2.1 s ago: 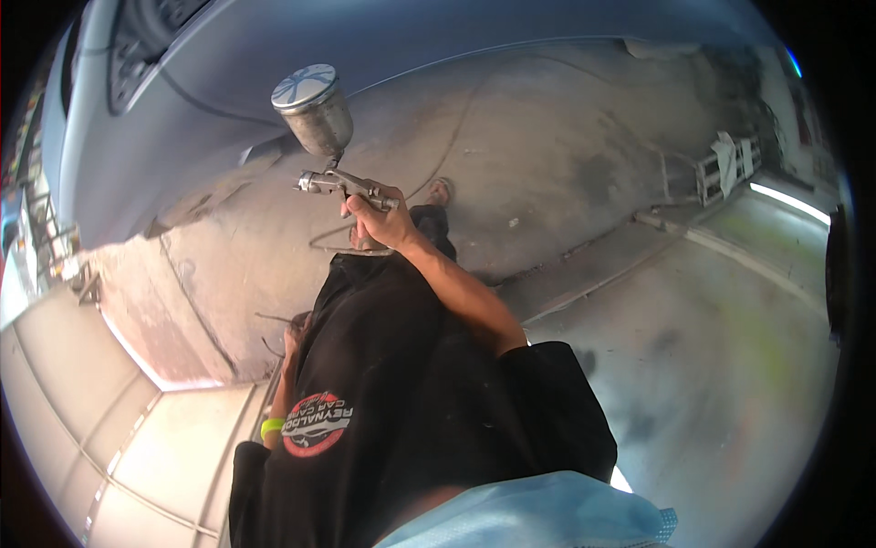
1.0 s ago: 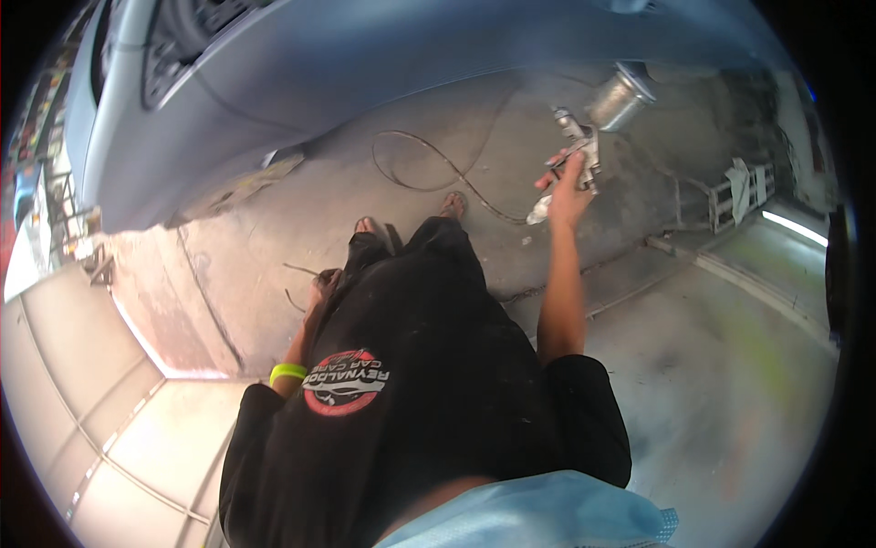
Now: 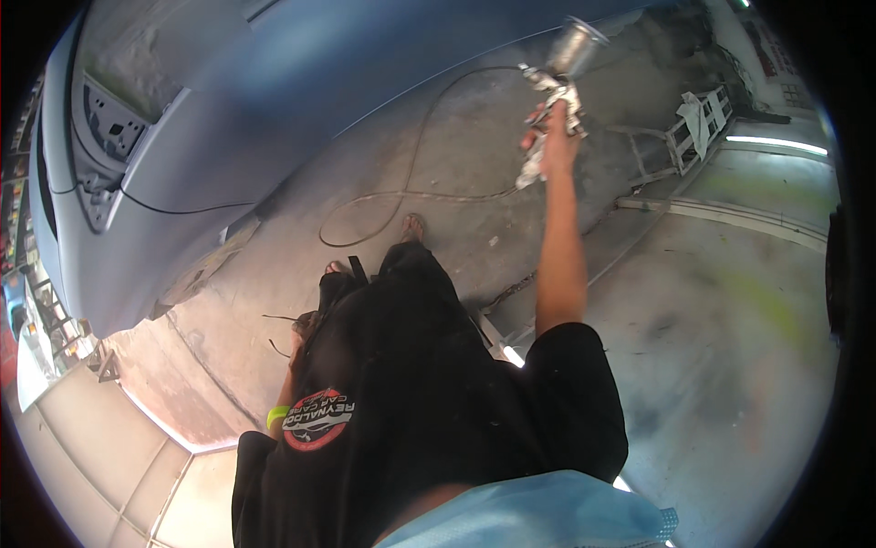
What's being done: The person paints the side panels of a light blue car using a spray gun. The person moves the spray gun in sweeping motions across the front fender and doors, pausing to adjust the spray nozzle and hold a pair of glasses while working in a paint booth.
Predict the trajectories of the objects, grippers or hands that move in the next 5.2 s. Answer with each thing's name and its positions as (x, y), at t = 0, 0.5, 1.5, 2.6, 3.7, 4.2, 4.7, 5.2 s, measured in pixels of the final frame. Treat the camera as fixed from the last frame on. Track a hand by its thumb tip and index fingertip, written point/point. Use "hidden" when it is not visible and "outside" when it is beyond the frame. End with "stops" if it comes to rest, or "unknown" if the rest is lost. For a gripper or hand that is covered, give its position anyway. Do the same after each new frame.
metal spray gun with paint cup: (558, 88) (637, 102) (451, 93) (239, 187) outside (159, 95) outside hidden
black-framed glasses: (290, 330) (299, 337) (283, 344) (289, 327) (315, 323) (279, 290) (289, 279) (365, 210)
paint-stained air hose: (438, 196) (461, 145) (380, 253) (264, 315) (498, 107) (335, 283) (371, 245) (552, 99)
left hand: (313, 314)/(315, 313) (320, 318)/(322, 317) (305, 328)/(305, 327) (308, 312)/(310, 314) (331, 303)/(331, 304) (307, 281)/(309, 278) (322, 279)/(323, 271) (412, 239)/(407, 238)
right hand: (561, 102)/(539, 107) (630, 98)/(614, 98) (454, 119)/(434, 128) (255, 234)/(259, 224) outside (135, 140)/(209, 128) outside/(304, 26) unknown

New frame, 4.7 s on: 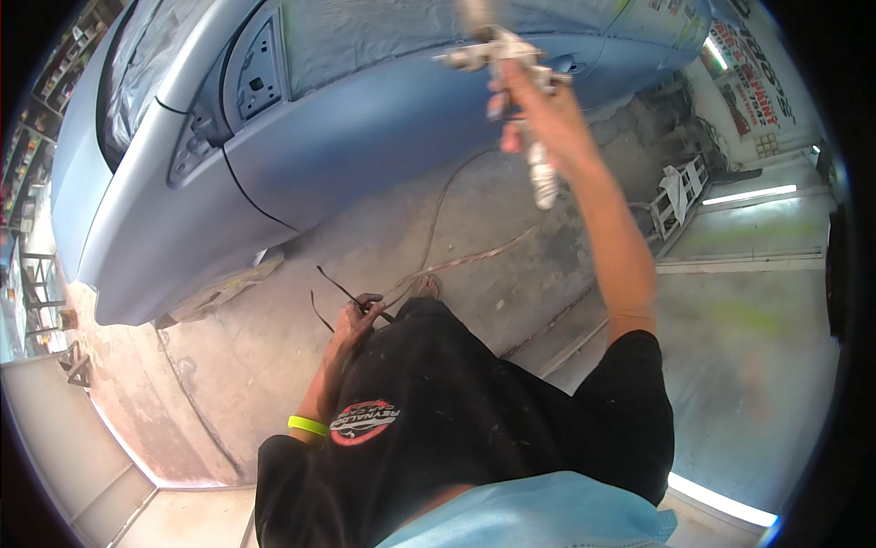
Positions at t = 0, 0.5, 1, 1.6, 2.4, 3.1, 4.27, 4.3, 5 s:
metal spray gun with paint cup: (504, 49) (683, 66) (693, 77) (715, 50) hidden outside hidden hidden hidden
black-framed glasses: (345, 301) (450, 238) (601, 152) (618, 131) (516, 144) (336, 284) (328, 287) (328, 286) (305, 288)
paint-stained air hose: (472, 256) (592, 167) (545, 157) (569, 145) (547, 258) (418, 290) (445, 283) (449, 281) (412, 265)
left hand: (382, 305)/(378, 300) (488, 264)/(478, 267) (632, 167)/(625, 178) (670, 142)/(667, 146) (601, 166)/(610, 179) (365, 299)/(367, 305) (358, 308)/(364, 311) (358, 308)/(363, 311) (337, 307)/(338, 312)
right hand: (516, 61)/(499, 84) (677, 59)/(667, 71) (699, 80)/(678, 85) (729, 67)/(690, 57) unknown

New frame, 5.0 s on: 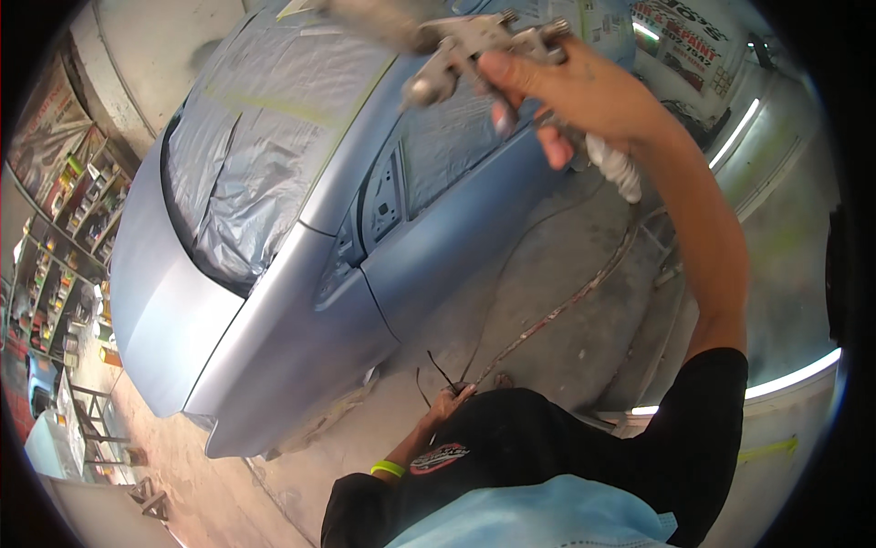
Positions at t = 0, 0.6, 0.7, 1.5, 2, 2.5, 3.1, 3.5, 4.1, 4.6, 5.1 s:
metal spray gun with paint cup: (458, 48) (624, 9) (626, 10) outside outside outside outside outside outside (652, 14) (652, 24)
black-framed glasses: (438, 382) (482, 328) (497, 315) (525, 296) (537, 269) (531, 269) (566, 205) (570, 210) (565, 266) (570, 238) (573, 263)
paint-stained air hose: (568, 304) (617, 187) (620, 171) (631, 141) (638, 122) (636, 116) (639, 85) (637, 90) (609, 119) (637, 109) (644, 120)
left hand: (474, 388)/(473, 395) (515, 333)/(514, 341) (529, 320)/(527, 328) (556, 291)/(554, 303) (569, 270)/(568, 283) (563, 274)/(561, 283) (593, 209)/(590, 219) (594, 209)/(592, 222) (584, 259)/(585, 272) (593, 236)/(592, 250) (596, 255)/(594, 269)
right hand: (486, 58)/(500, 89) outside outside outside outside outside outside outside (633, 3)/(613, 5) (646, 9)/(640, 13) (656, 6)/(639, 7)

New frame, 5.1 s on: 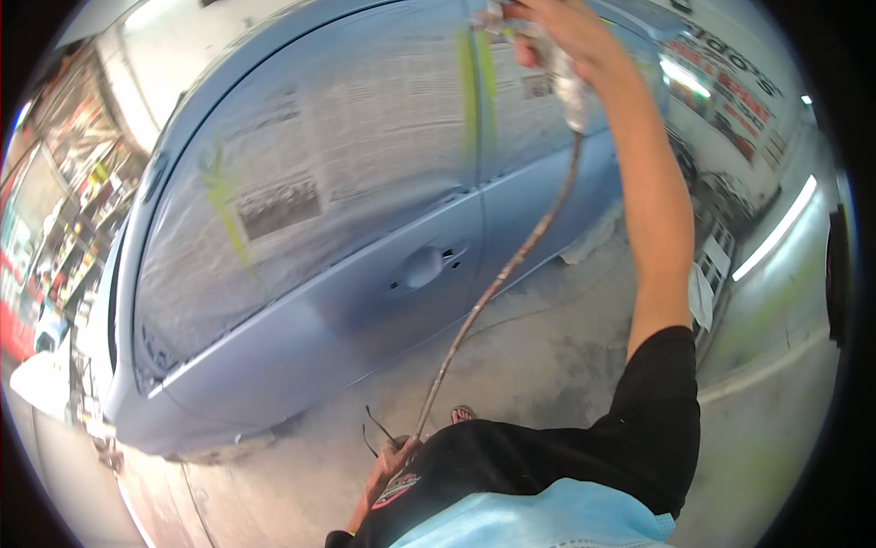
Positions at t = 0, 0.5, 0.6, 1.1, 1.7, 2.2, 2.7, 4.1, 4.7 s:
metal spray gun with paint cup: (527, 25) (637, 44) (642, 43) (625, 8) (672, 27) (687, 27) (641, 14) (702, 53) (702, 46)
black-framed glasses: (379, 434) (436, 388) (452, 378) (497, 335) (555, 263) (604, 243) (586, 312) (637, 220) (649, 193)
paint-stained air hose: (501, 279) (600, 217) (609, 206) (608, 132) (656, 121) (674, 125) (644, 138) (689, 125) (694, 104)
left hand: (416, 436)/(420, 446) (476, 392)/(477, 401) (490, 383)/(490, 392) (529, 339)/(531, 348) (582, 273)/(583, 282) (627, 247)/(626, 257) (604, 310)/(604, 316) (648, 227)/(646, 229) (662, 201)/(659, 205)
right hand: outside outside/(617, 4) outside/(624, 13) outside (669, 5)/(661, 7) (682, 19)/(678, 26) outside (699, 49)/(694, 53) (705, 42)/(698, 42)

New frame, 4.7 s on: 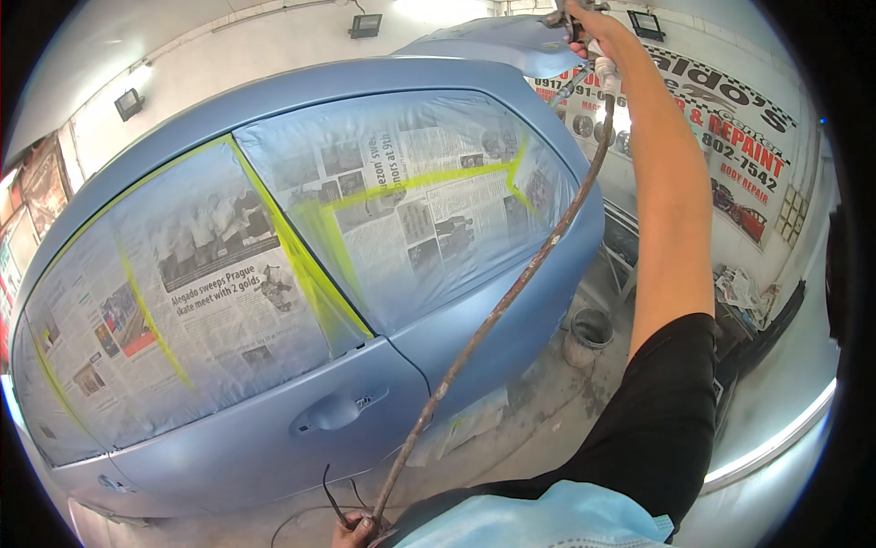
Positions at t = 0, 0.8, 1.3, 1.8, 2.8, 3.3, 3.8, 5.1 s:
metal spray gun with paint cup: (580, 22) (210, 49) (386, 53) (619, 141) (431, 473) (417, 437) (106, 489) (289, 525)
black-framed glasses: (342, 504) (328, 535) (311, 535) (343, 523) outside outside outside outside
paint-stained air hose: (504, 304) (301, 338) (408, 371) (495, 371) outside outside outside outside
left hand: (370, 523)/(373, 520) (345, 541)/(353, 539) (329, 538)/(337, 539) (353, 528)/(362, 530) outside outside outside outside
right hand: outside/(575, 19) (113, 47)/(115, 70) (385, 47)/(388, 77) (620, 142)/(605, 153) (434, 502)/(441, 479) (399, 440)/(430, 443) (99, 496)/(126, 497) (285, 540)/(305, 536)

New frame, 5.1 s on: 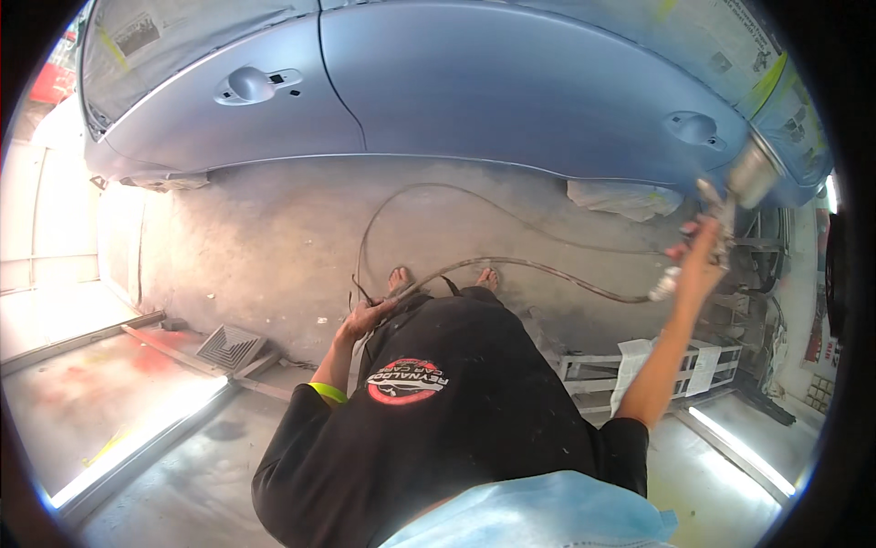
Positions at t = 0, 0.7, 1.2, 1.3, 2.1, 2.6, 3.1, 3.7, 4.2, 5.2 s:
metal spray gun with paint cup: (723, 208) (548, 158) (756, 290) (750, 294) (494, 216) (466, 218) (449, 213) (451, 207) (673, 282) (485, 173)
black-framed glasses: (364, 297) (318, 324) (387, 258) (386, 261) (303, 250) (423, 217) (409, 203) (352, 232) (511, 253) (403, 238)
paint-stained air hose: (520, 262) (432, 240) (574, 267) (568, 269) (392, 289) (375, 222) (535, 244) (536, 239) (533, 320) (416, 300)
left hand: (393, 302)/(394, 312) (340, 315)/(345, 322) (412, 273)/(409, 284) (413, 275)/(410, 286) (354, 267)/(357, 256) (459, 277)/(484, 265) (450, 260)/(470, 250) (431, 268)/(430, 245) (535, 292)/(537, 293) (433, 268)/(434, 270)
right hand: (708, 220)/(693, 222) (547, 185)/(523, 191) (755, 282)/(742, 276) (744, 283)/(734, 282) (475, 251)/(465, 242) (456, 272)/(457, 265) (442, 260)/(444, 256) (463, 244)/(447, 244) (657, 285)/(643, 274) (502, 209)/(462, 201)

